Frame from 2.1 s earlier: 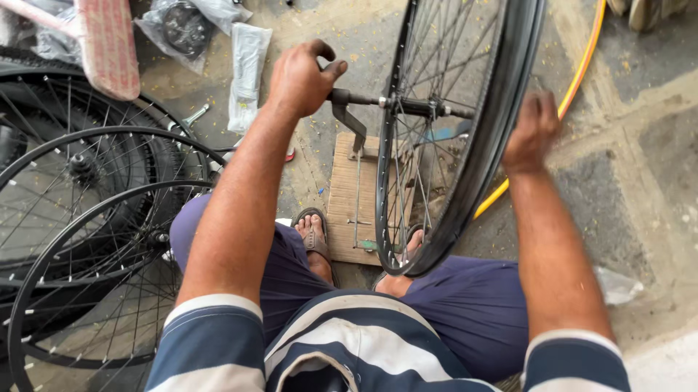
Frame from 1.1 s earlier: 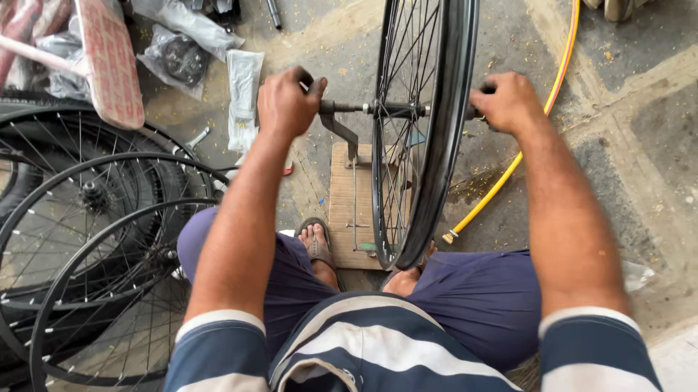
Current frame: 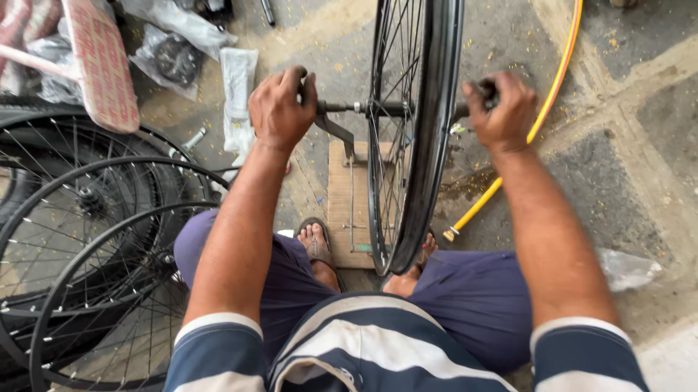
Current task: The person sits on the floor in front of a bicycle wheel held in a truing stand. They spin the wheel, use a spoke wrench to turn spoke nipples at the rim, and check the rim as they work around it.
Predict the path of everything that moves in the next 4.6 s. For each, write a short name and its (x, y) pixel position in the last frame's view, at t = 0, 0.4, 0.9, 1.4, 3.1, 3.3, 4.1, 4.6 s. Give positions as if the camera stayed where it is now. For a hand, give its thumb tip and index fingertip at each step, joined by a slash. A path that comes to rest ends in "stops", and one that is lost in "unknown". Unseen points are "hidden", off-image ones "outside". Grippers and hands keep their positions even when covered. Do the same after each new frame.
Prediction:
black spoked bicycle wheel: (412, 111) (412, 111) (412, 111) (412, 111) hidden (407, 132) (409, 96) (411, 98)
dark truing stand knob: (299, 94) (291, 92) (290, 82) (290, 82) hidden (275, 94) stops
dark truing stand knob: (487, 98) (482, 98) (482, 92) (479, 87) hidden (502, 95) stops
right hand: (461, 79)/(482, 82) (452, 87)/(474, 79) (452, 82)/(480, 88) (448, 83)/(467, 87) unknown

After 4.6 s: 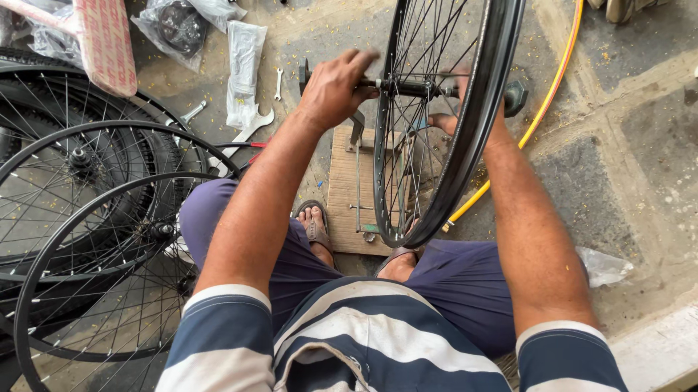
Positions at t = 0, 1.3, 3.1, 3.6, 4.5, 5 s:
black spoked bicycle wheel: (440, 93) (445, 94) hidden hidden (457, 126) (430, 135)
left hand: (382, 90)/(380, 49) (388, 90)/(385, 75) (400, 239)/(395, 215) (400, 233)/(398, 216) (395, 231)/(395, 217) (395, 236)/(398, 220)
right hand: (428, 124)/(446, 70) (444, 95)/(448, 84) unknown

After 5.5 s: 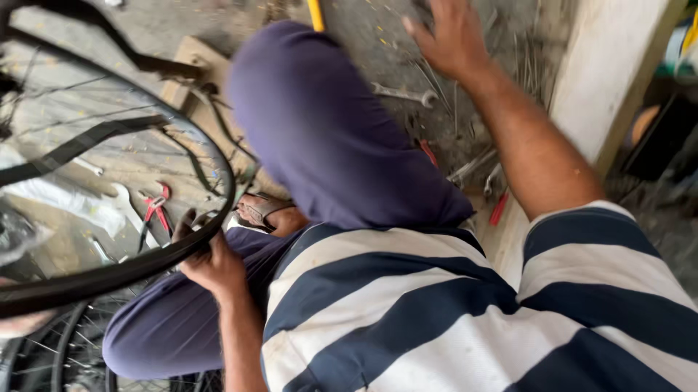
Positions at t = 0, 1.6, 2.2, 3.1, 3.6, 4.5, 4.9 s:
black spoked bicycle wheel: (93, 163) outside stops
red-handled pliers: (498, 205) (506, 66) (201, 221) (183, 132) (196, 140) (160, 163) (153, 159)
silver open-ended spanner: (404, 95) outside (238, 3) outside outside (190, 27) (179, 21)
left hand: (214, 221)/(196, 212) (343, 245)/(325, 237) (11, 120)/outside outside outside outside outside
right hand: (416, 36)/(433, 9) outside outside (234, 9)/outside (235, 16)/(237, 3) (199, 52)/(205, 35) (191, 51)/(197, 29)

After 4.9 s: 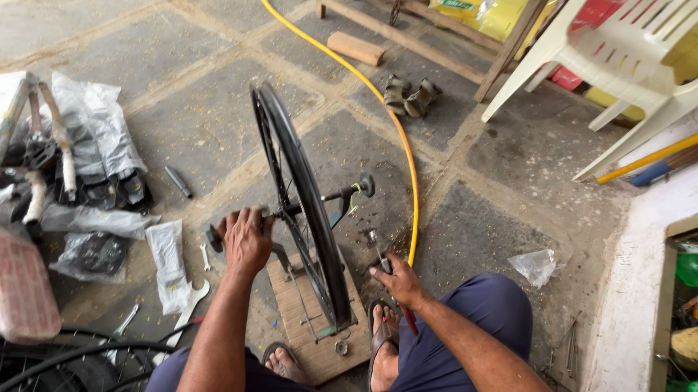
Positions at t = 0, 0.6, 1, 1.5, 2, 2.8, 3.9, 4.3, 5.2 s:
black spoked bicycle wheel: (301, 207) (305, 209) (312, 210) (318, 212) (322, 208) (328, 204) (315, 207) stops
red-handled pliers: (398, 292) (401, 291) (404, 296) (405, 301) (406, 299) (409, 306) (423, 331) (382, 375) (293, 253)
silver open-ended spanner: (381, 254) (387, 255) (389, 262) hidden hidden hidden (438, 272) (411, 281) (418, 261)
left hand: (273, 218)/(266, 209) (273, 224)/(267, 214) (285, 234)/(266, 213) (288, 237)/(265, 209) (290, 238)/(266, 212) (281, 234)/(261, 211) (370, 377)/(347, 337) outside (326, 286)/(312, 270)
right hand: (366, 266)/(370, 260) (373, 270)/(375, 264) (378, 273)/(380, 270) (378, 274)/(381, 271) (378, 274)/(378, 269) (382, 277)/(382, 276) (464, 256)/(429, 285) (441, 279)/(407, 299) (420, 247)/(416, 254)

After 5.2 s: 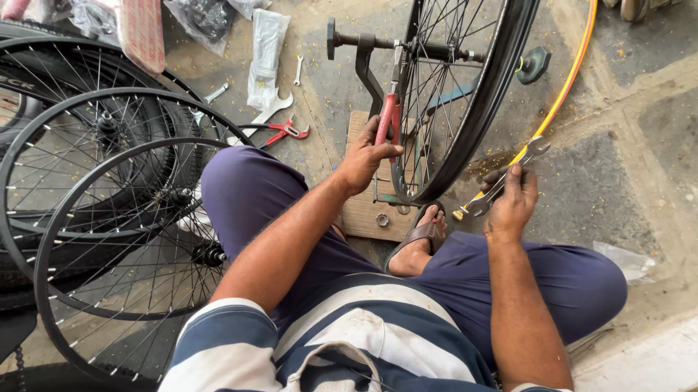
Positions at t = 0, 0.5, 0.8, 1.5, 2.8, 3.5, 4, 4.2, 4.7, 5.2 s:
black spoked bicycle wheel: (458, 65) (458, 65) (458, 65) (458, 65) (458, 65) (458, 65) (462, 59) (451, 60) (442, 77) (451, 69)
red-handled pliers: (390, 100) (397, 88) (394, 88) (380, 89) (383, 91) (368, 143) (564, 275) (678, 298) hidden hidden
silver open-ended spanner: (505, 180) (495, 172) (494, 175) (479, 114) hidden (501, 124) (612, 301) hidden hidden hidden
left hand: (404, 149)/(398, 128) (407, 138)/(401, 94) (401, 137)/(393, 104) (391, 133)/(387, 98) (395, 132)/(386, 86) (385, 176)/(377, 142) (483, 201)/(459, 119) (471, 175)/(457, 102) (407, 210)/(405, 194) (409, 208)/(408, 193)
right hand: (518, 166)/(508, 172) (504, 159)/(494, 165) (515, 159)/(508, 162) (467, 106)/(468, 103) (443, 81)/(456, 63) (474, 142)/(481, 132) (592, 288)/(573, 265) (678, 291)/(673, 292) (520, 265)/(532, 273) (534, 254)/(546, 258)

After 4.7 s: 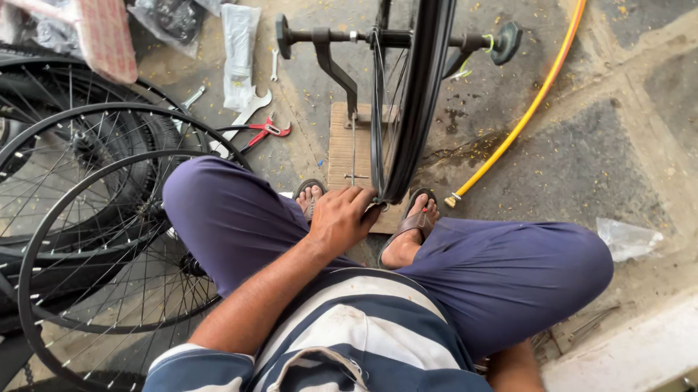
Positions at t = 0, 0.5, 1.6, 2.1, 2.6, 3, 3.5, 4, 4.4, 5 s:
black spoked bicycle wheel: (408, 65) (416, 56) (413, 47) (415, 80) (416, 106) (417, 123) (420, 129) (420, 131) (420, 130) (459, 112)
left hand: (377, 211)/(373, 195) (379, 209)/(376, 194) (374, 156)/(390, 120) (342, 188)/(342, 179) (373, 209)/(369, 182) (368, 208)/(369, 187) (372, 209)/(373, 189) (372, 209)/(372, 190) (373, 210)/(376, 190) (391, 153)/(377, 117)
right hand: (512, 252)/(526, 259) (526, 240)/(538, 244) (427, 34)/(437, 8) unknown

